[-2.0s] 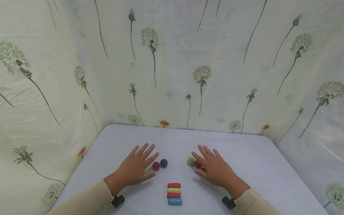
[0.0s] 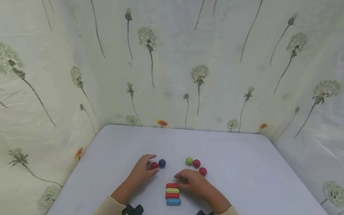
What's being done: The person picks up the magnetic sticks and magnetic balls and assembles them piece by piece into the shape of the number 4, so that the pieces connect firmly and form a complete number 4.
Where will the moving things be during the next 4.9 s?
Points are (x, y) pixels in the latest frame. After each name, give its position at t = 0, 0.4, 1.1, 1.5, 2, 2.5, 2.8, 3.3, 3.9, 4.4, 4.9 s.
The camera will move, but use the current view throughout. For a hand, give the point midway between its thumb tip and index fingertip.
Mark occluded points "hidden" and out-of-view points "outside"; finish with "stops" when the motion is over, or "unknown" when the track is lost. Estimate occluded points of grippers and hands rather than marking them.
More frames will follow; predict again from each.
red magnetic ball: (154, 166) (154, 165) (156, 167) (158, 170) (162, 172) stops
red magnetic stick: (172, 186) (172, 186) (173, 183) (175, 175) (173, 173) stops
red magnetic ball: (203, 171) (203, 171) (203, 171) (203, 171) (203, 171) (203, 171) (203, 171) (202, 170) (203, 168) (192, 170) (185, 171)
left hand: (165, 161) (165, 162) (164, 166) (166, 168) (170, 171) stops
right hand: (182, 180) (181, 182) (182, 181) (184, 174) (184, 172) (183, 172) (190, 166) (205, 165) (207, 166) (197, 168) (191, 170)

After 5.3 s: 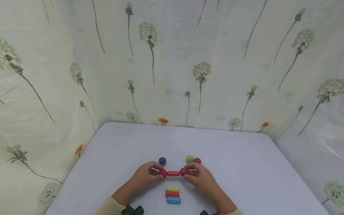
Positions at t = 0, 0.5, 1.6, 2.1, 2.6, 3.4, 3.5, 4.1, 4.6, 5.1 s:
yellow magnetic stick: (173, 189) (173, 189) (173, 189) (173, 189) (166, 186) (155, 176) (155, 176) stops
left hand: (171, 171) (171, 172) (177, 181) (178, 186) (171, 185) (160, 173) (160, 173) stops
right hand: (190, 169) (189, 170) (190, 172) (190, 172) (191, 172) (192, 172) (192, 172) (192, 173) (188, 170) (179, 172)

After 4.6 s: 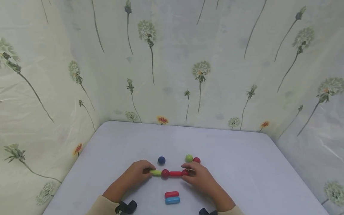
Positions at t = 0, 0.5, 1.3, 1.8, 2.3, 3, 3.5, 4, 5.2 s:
red magnetic ball: (165, 174) (165, 174) (164, 178) stops
yellow magnetic stick: (155, 173) (156, 173) (156, 172) (161, 171) (161, 169) stops
left hand: (161, 170) (161, 170) (161, 167) (166, 165) (165, 163) (170, 155) (172, 157) (170, 156) (165, 155)
right hand: (187, 170) (179, 171) (178, 175) (177, 177) (177, 177) (179, 177) (180, 177) (179, 176) (182, 166)

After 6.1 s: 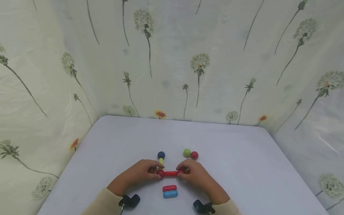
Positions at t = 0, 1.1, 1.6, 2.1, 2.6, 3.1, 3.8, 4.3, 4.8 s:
red magnetic stick: (170, 188) (170, 188) (169, 189) (168, 189) (170, 183) (180, 165) (178, 160) (179, 162) (181, 162)
right hand: (183, 170) (179, 180) (179, 185) (177, 188) (178, 182) (186, 166) (184, 159) stops

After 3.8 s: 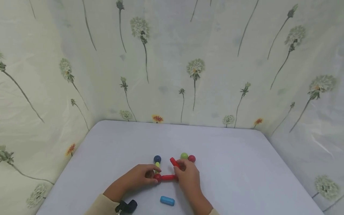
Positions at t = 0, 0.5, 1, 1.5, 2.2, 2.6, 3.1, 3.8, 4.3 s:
red magnetic stick: (175, 163) (175, 165) (177, 166) (177, 166) (178, 167) stops
left hand: (167, 175) (167, 175) (167, 175) (170, 173) (182, 176) stops
right hand: (181, 162) (182, 164) (183, 163) (184, 164) (185, 164) (192, 160) (199, 154) (199, 162) (188, 170)

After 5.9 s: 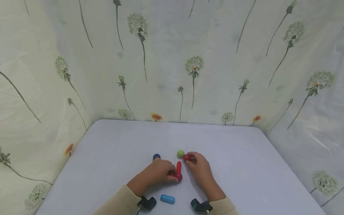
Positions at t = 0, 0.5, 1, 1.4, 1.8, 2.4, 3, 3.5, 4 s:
red magnetic ball: (187, 158) (183, 159) (182, 158) (179, 159) stops
left hand: (183, 176) (182, 177) (183, 178) (183, 179) (183, 178) (183, 176) (175, 178) (174, 199) (172, 198)
right hand: (193, 156) (190, 156) (189, 156) (188, 157) (187, 158) (190, 151) (183, 148) (187, 150) (192, 153)

